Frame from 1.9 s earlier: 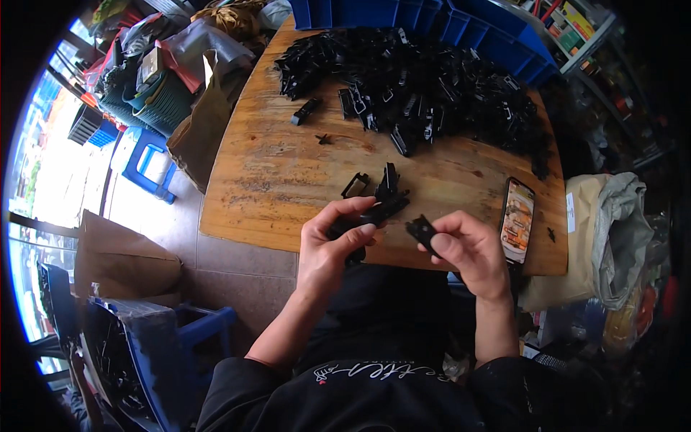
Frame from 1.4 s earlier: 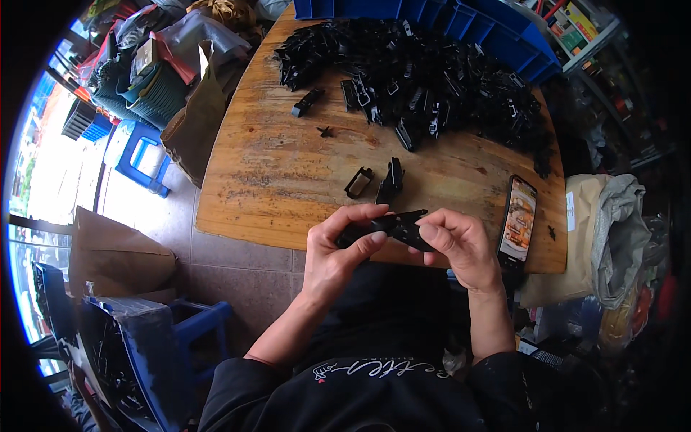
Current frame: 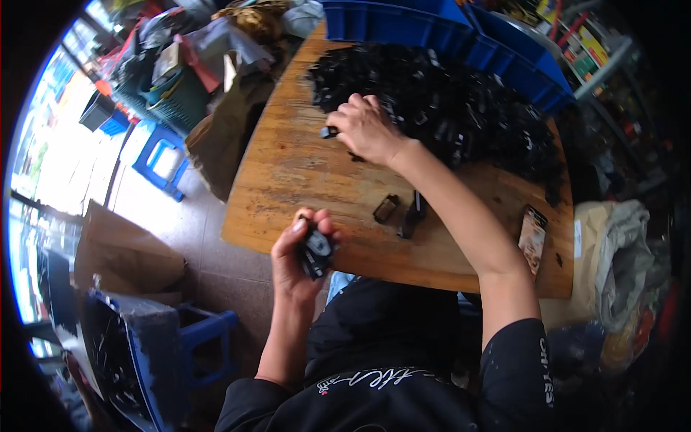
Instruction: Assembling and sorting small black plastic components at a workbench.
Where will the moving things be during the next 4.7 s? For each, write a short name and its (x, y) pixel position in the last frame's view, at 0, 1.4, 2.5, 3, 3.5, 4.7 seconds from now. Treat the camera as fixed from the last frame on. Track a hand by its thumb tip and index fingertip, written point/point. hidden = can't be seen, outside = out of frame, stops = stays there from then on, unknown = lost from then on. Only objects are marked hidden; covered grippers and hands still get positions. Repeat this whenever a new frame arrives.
stack of black plastic frames: (315, 251) (372, 253) (363, 246) (365, 245) (362, 251) (364, 252)
black rectangular plastic frame: (409, 224) (409, 224) (409, 224) (409, 224) (409, 224) (392, 211)
black plastic clip piece: hidden hidden (551, 195) (552, 201) (459, 208) (459, 208)
left hand: (296, 226)/(305, 211) (369, 259)/(364, 254) (345, 249)/(341, 244) (345, 250)/(341, 246) stops
right hand: (338, 136)/(330, 127) (453, 180)/(457, 175) (552, 195)/(556, 192) (550, 202)/(549, 197) (493, 190)/(492, 177) (418, 208)/(409, 193)

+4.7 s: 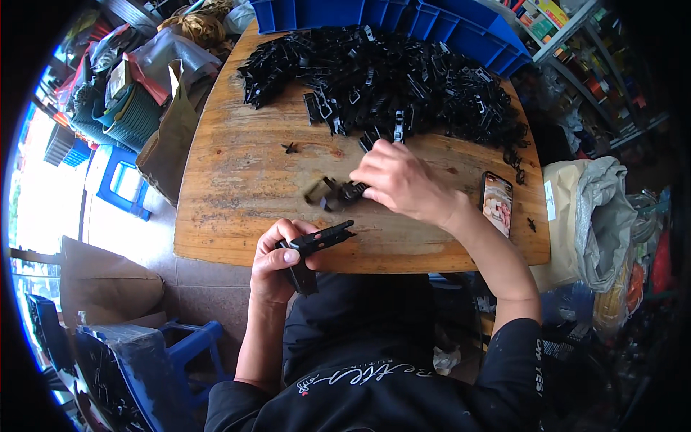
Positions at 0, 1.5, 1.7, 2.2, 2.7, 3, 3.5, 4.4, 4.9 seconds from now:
black rectangular plastic frame: (317, 192) (293, 161) stops
black rectangular plastic frame: (337, 199) (331, 166) stops
small black plastic insert: hidden hidden hidden hidden (517, 163) (481, 158) (439, 162) hidden hidden
right hand: (369, 192)/(357, 177) (505, 154)/(513, 157) (499, 154)/(507, 161) (503, 157)/(500, 153) (514, 179)/(516, 169) (473, 166)/(487, 162) (438, 170)/(430, 149) (433, 168)/(434, 140) (391, 182)/(387, 170)

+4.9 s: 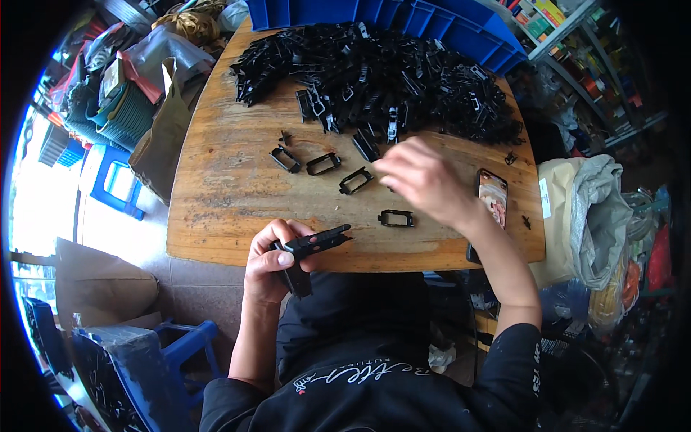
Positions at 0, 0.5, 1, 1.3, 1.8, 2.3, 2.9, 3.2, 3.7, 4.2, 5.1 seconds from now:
black rectangular plastic frame: (323, 164) (323, 164) (323, 164) (323, 164) (324, 165) (372, 182) (433, 206) (433, 206) (433, 206) (422, 215) (419, 217)
small black plastic insert: (510, 159) (512, 160) (447, 145) (360, 186) hidden hidden hidden hidden hidden hidden hidden
small black plastic insert: hidden hidden hidden hidden hidden hidden hidden (517, 140) (499, 153) (455, 184) (455, 184)
right hand: (385, 180)/(380, 168) (512, 146)/(515, 148) (453, 156)/(458, 139) (367, 194)/(363, 178) (341, 184)/(336, 167) (449, 179)/(444, 160) (518, 136)/(517, 132) (518, 138)/(519, 138) (460, 173)/(456, 164) (438, 218)/(434, 202) (464, 189)/(444, 180)

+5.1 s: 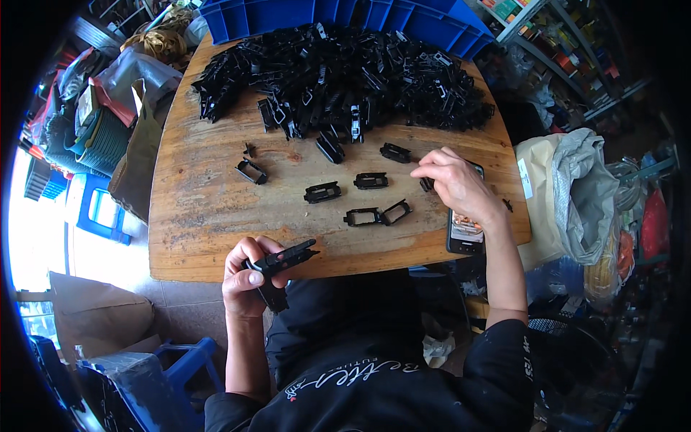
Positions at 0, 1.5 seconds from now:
small black plastic insert: (426, 183) (404, 214)
right hand: (439, 180)/(418, 173) (401, 226)/(398, 207)

